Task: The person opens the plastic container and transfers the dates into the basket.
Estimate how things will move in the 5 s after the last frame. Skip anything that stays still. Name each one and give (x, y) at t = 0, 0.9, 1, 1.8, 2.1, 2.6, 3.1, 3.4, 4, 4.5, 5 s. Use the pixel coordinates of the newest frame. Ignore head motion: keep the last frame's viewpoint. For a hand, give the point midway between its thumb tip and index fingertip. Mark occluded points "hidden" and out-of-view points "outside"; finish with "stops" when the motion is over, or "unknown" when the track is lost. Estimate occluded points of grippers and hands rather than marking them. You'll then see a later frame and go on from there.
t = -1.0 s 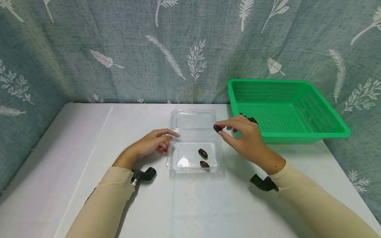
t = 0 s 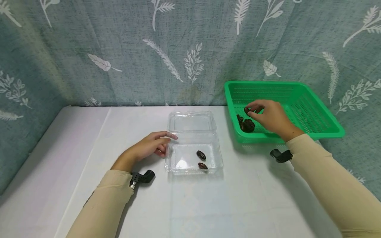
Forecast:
dark brown date: (247, 110) (247, 122) (247, 122) (248, 122) (248, 122) hidden hidden hidden hidden hidden hidden
right hand: (242, 111) (242, 120) (243, 121) (244, 116) (241, 108) (223, 116) (201, 134) (194, 143) (193, 149) (193, 156) (194, 157)

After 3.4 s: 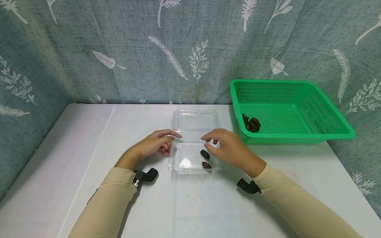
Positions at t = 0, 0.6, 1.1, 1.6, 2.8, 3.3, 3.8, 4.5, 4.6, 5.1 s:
dark brown date: (205, 155) (205, 155) (204, 153) (205, 153) (204, 148) (207, 143) (218, 128) (248, 108) (250, 108) (250, 111)
right hand: (198, 142) (197, 148) (197, 156) (198, 156) (197, 149) (200, 143) (211, 129) (241, 108) stops

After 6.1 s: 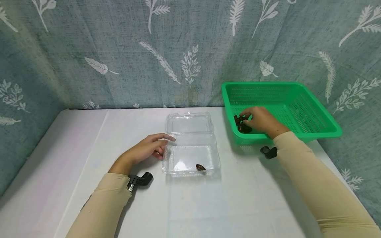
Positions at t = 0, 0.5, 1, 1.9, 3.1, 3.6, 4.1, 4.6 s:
right hand: (236, 119) (236, 121) (237, 115) (205, 129) (191, 160) (191, 166) (193, 171) (191, 168)

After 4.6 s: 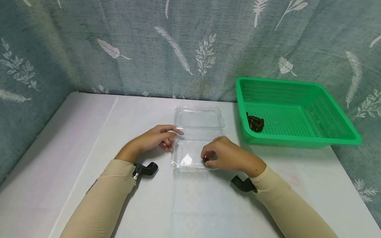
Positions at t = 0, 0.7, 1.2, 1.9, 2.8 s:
reddish-brown date: (206, 159) (209, 151) (221, 137) (254, 111) (255, 120)
right hand: (199, 163) (202, 152) (215, 137) (248, 110) (250, 120)

